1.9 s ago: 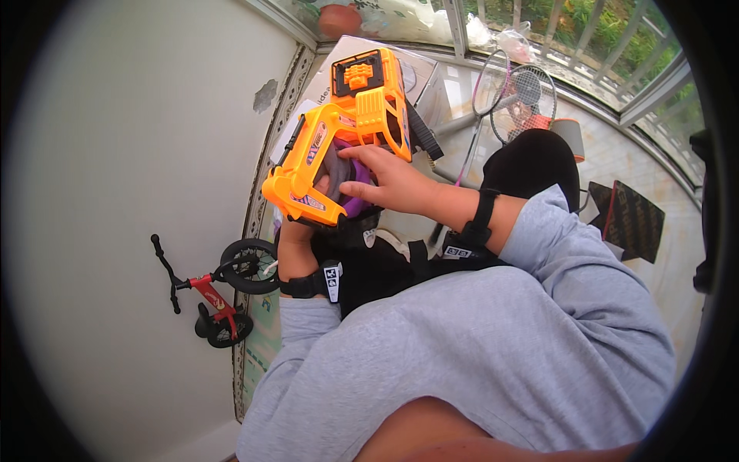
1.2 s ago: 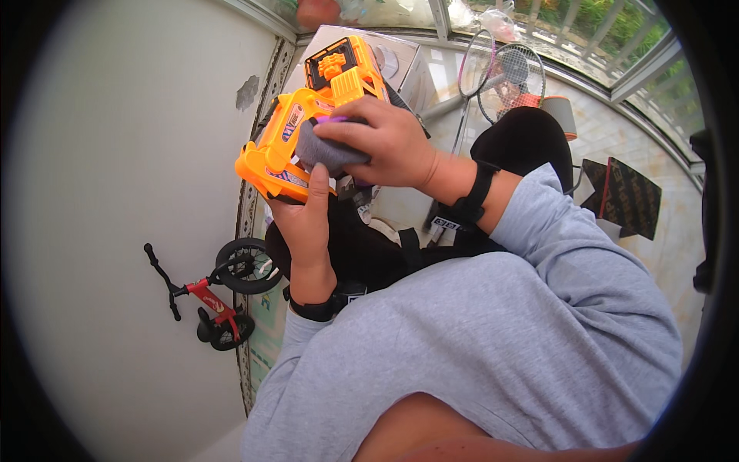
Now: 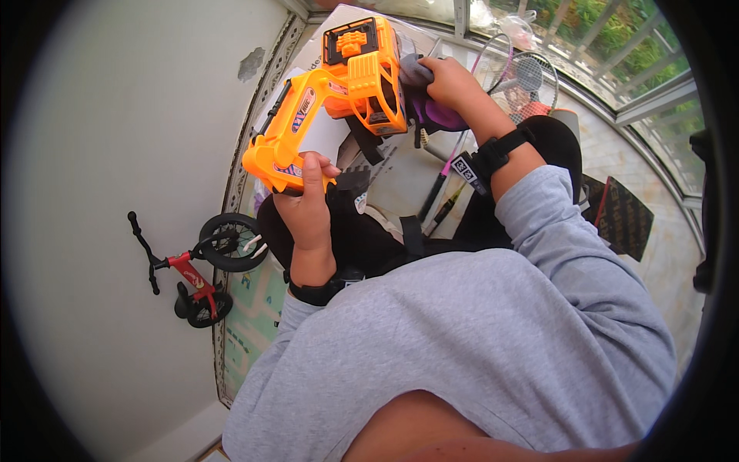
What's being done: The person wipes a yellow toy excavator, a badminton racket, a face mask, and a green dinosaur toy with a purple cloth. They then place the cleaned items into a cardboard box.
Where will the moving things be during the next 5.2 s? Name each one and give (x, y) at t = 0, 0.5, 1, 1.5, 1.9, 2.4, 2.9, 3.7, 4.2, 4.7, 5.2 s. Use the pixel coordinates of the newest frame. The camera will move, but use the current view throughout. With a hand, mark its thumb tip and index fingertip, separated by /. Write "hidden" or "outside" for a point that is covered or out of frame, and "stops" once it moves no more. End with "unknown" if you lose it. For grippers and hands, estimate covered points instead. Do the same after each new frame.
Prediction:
yellow toy excavator: (337, 89) (327, 92) (330, 80) (292, 25) (359, 68) (373, 75) (371, 70) (369, 75) (377, 78) (362, 74) (375, 79)
purple and gray cloth: (423, 88) (363, 72) (414, 73) (471, 30) (458, 44) (416, 122) (416, 6) (395, 19) (406, 72) (427, 108) (423, 111)
left hand: (308, 156)/(316, 159) (321, 165)/(327, 166) (294, 135)/(294, 132) (281, 87)/(261, 40) (383, 162)/(409, 120) (408, 177)/(428, 148) (421, 156)/(425, 146) (424, 169)/(421, 149) (421, 164)/(421, 150) (389, 99)/(386, 94) (353, 66)/(347, 65)
right hand: (430, 82)/(418, 64) (388, 94)/(361, 80) (448, 82)/(415, 70) (488, 19)/outside (468, 39)/(455, 8) (441, 120)/(413, 114) (425, 3)/outside (413, 38)/(391, 18) (426, 89)/(403, 74) (447, 123)/(430, 113) (444, 127)/(432, 119)

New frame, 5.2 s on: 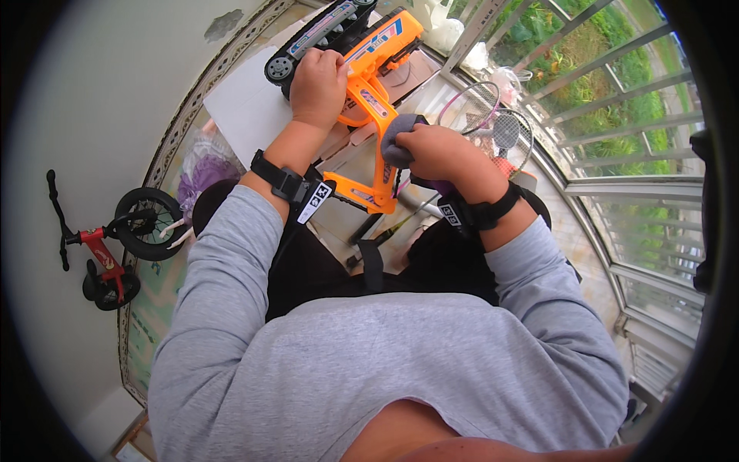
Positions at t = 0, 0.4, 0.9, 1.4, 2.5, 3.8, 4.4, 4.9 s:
purple and gray cloth: (402, 141) (400, 142) (399, 142) (399, 140) (415, 108) (356, 173) (408, 91) (427, 71)
left hand: (346, 67)/(340, 64) (342, 65)/(337, 65) (341, 67)/(335, 66) (340, 67)/(336, 65) (360, 185)/(356, 165) (338, 177)/(351, 171) (361, 187)/(365, 157) (293, 209)/(299, 170)
right hand: (419, 165)/(408, 152) (415, 163)/(407, 154) (416, 165)/(406, 153) (415, 166)/(405, 155) (417, 104)/(409, 79) (375, 204)/(349, 188) (418, 93)/(415, 70) (434, 64)/(442, 45)

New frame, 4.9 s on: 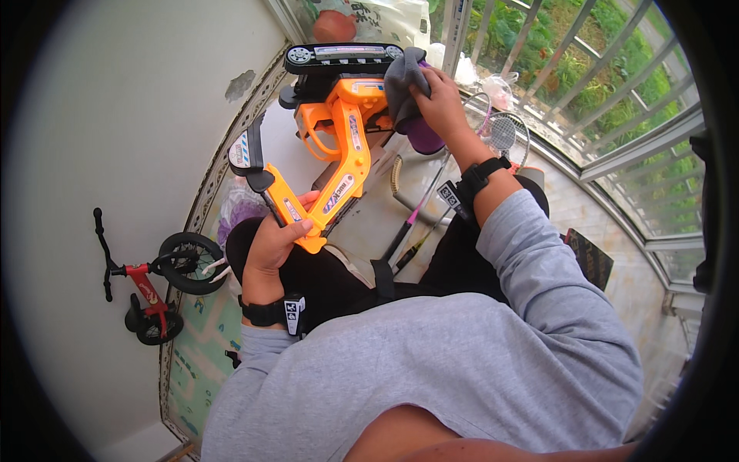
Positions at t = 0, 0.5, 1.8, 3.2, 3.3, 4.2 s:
yellow toy excavator: (344, 121) (332, 139) (263, 88) (332, 126) (337, 124) (340, 119)
purple and gray cloth: (408, 95) (366, 102) (403, 101) (405, 121) (423, 125) (359, 79)
left hand: (310, 223)/(315, 194) (302, 239)/(297, 197) (248, 188)/(230, 170) (318, 126)/(303, 130) (332, 127)/(313, 130) (338, 137)/(318, 130)
right hand: (411, 87)/(414, 69) (363, 126)/(356, 101) (431, 72)/(424, 72) (414, 125)/(403, 113) (429, 126)/(422, 115) (372, 76)/(350, 66)

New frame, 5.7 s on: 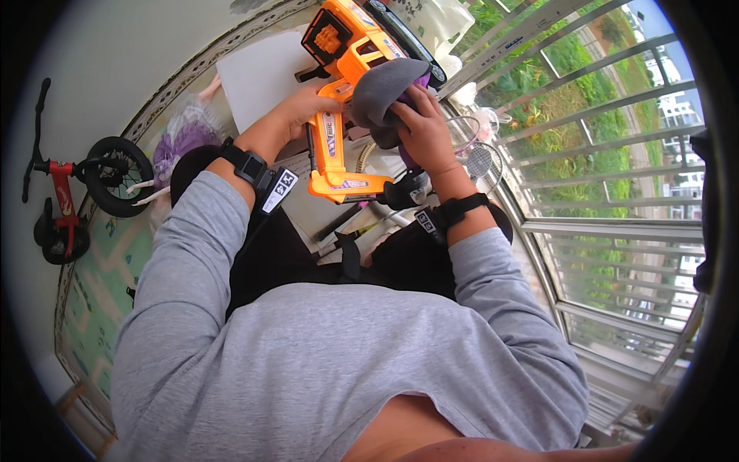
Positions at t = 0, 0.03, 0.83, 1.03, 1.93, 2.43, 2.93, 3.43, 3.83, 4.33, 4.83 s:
yellow toy excavator: (349, 79) (349, 77) (381, 47) (387, 53) (221, 24) (180, 78) (196, 97) (202, 88) stops
purple and gray cloth: (387, 95) (396, 93) (416, 85) (437, 89) (468, 117) (470, 118) (486, 128) (522, 138) (515, 136) (553, 171) (554, 237)
pink and black badminton racket: (410, 176) (410, 176) (410, 176) (410, 176) (410, 176) (410, 176) (410, 176) (410, 176) (410, 176) (410, 176) (390, 176)
left hand: (344, 107)/(348, 97) (344, 104)/(348, 94) (347, 98)/(353, 71) (355, 106)/(361, 76) (202, 44)/(212, 28) (186, 59)/(195, 51) (222, 54)/(237, 45) (379, 74)/(381, 78) (392, 166)/(389, 160) (378, 205)/(375, 201) (366, 197)/(363, 192)
right hand: (405, 124)/(390, 104) (410, 121)/(397, 100) (425, 117)/(426, 94) (439, 108)/(445, 85) (494, 100)/(496, 91) (492, 99)/(494, 88) (505, 113)/(507, 101) (542, 120)/(544, 105) (559, 130)/(559, 121) (595, 171)/(596, 157) (597, 233)/(599, 222)

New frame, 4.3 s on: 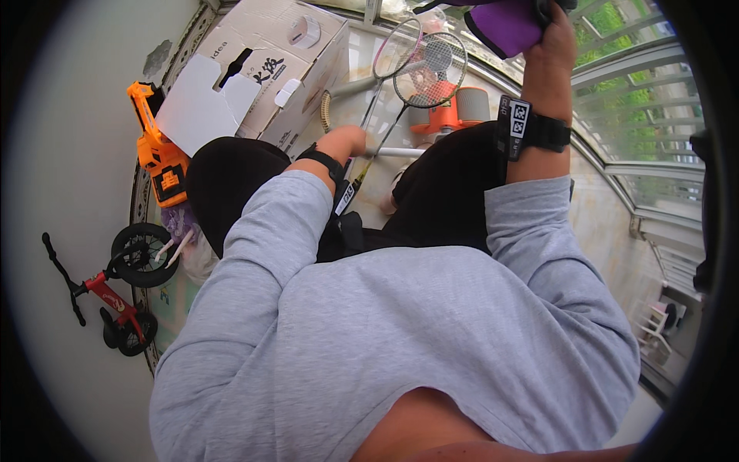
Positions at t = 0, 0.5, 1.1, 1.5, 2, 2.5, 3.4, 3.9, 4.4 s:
purple and gray cloth: (506, 23) (546, 94) (536, 78) (525, 49) (386, 34) outside outside (356, 20) (395, 26)
pink and black badminton racket: (373, 102) (370, 114) (364, 101) (386, 57) outside (409, 22) (406, 47) outside (381, 24)
left hand: (362, 150)/(359, 147) (357, 147)/(353, 143) (358, 126)/(355, 128) (382, 95)/(387, 105) (377, 58)/(383, 59) (373, 79)/(376, 92) (382, 89)/(385, 96) (353, 78)/(357, 71) (388, 94)/(385, 86)
right hand: outside (593, 68)/(590, 55) (577, 57)/(573, 45) (575, 31)/(574, 20) (379, 44)/(405, 3) outside (416, 3)/outside (353, 49)/(368, 18) (379, 28)/(382, 17)

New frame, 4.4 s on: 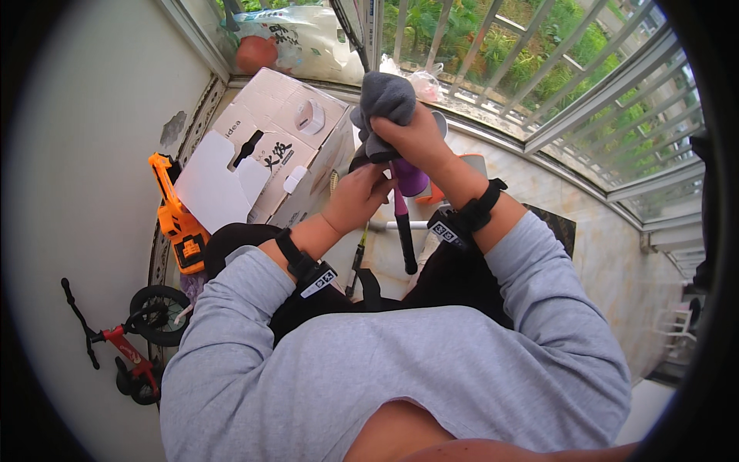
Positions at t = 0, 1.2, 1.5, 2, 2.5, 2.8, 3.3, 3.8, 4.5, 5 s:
purple and gray cloth: (388, 115) (433, 111) (439, 131) (412, 172) (370, 141) (357, 147) (394, 185) (407, 176) (353, 114) (419, 109)
pink and black badminton racket: (376, 110) (278, 126) (266, 125) (217, 134) (218, 141) (250, 140) (257, 105) (241, 106) (381, 84) (376, 114)
left hand: (388, 179)/(385, 171) (202, 130)/(219, 118) (193, 117)/(205, 115) (215, 107)/(236, 84) (225, 115)/(259, 104) (267, 108)/(300, 102) (300, 109)/(315, 107) (284, 107)/(295, 96) (355, 162)/(355, 159) (348, 152)/(346, 153)
right hand: (374, 121)/(376, 107) (425, 119)/(428, 93) (423, 124)/(422, 107) (392, 110)/(385, 129) (356, 158)/(366, 137) (352, 168)/(358, 146) (359, 151)/(367, 146) (402, 184)/(399, 162) (362, 131)/(362, 119) (439, 71)/(433, 73)

